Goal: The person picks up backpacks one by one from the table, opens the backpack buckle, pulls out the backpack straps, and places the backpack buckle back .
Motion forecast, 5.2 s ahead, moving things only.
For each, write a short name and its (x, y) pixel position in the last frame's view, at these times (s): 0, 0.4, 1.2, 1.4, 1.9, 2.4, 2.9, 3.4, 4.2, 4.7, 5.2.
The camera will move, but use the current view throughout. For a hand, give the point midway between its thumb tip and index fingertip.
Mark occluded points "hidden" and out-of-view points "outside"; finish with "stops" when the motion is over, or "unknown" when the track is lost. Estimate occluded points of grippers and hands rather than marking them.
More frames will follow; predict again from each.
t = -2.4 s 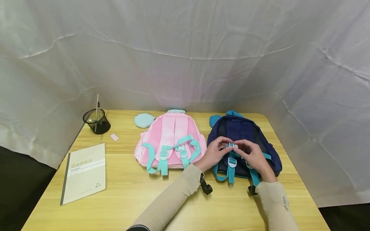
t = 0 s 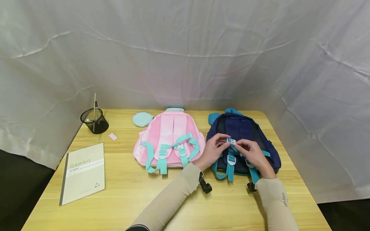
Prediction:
teal strap with white buckle of the navy backpack: (232, 142) (232, 142) (231, 142) (231, 142) (231, 142) (228, 138) (223, 137) (219, 137) (217, 138) stops
left hand: (231, 140) (230, 140) (230, 140) (230, 140) (231, 139) (227, 134) (222, 133) (218, 133) (214, 134) stops

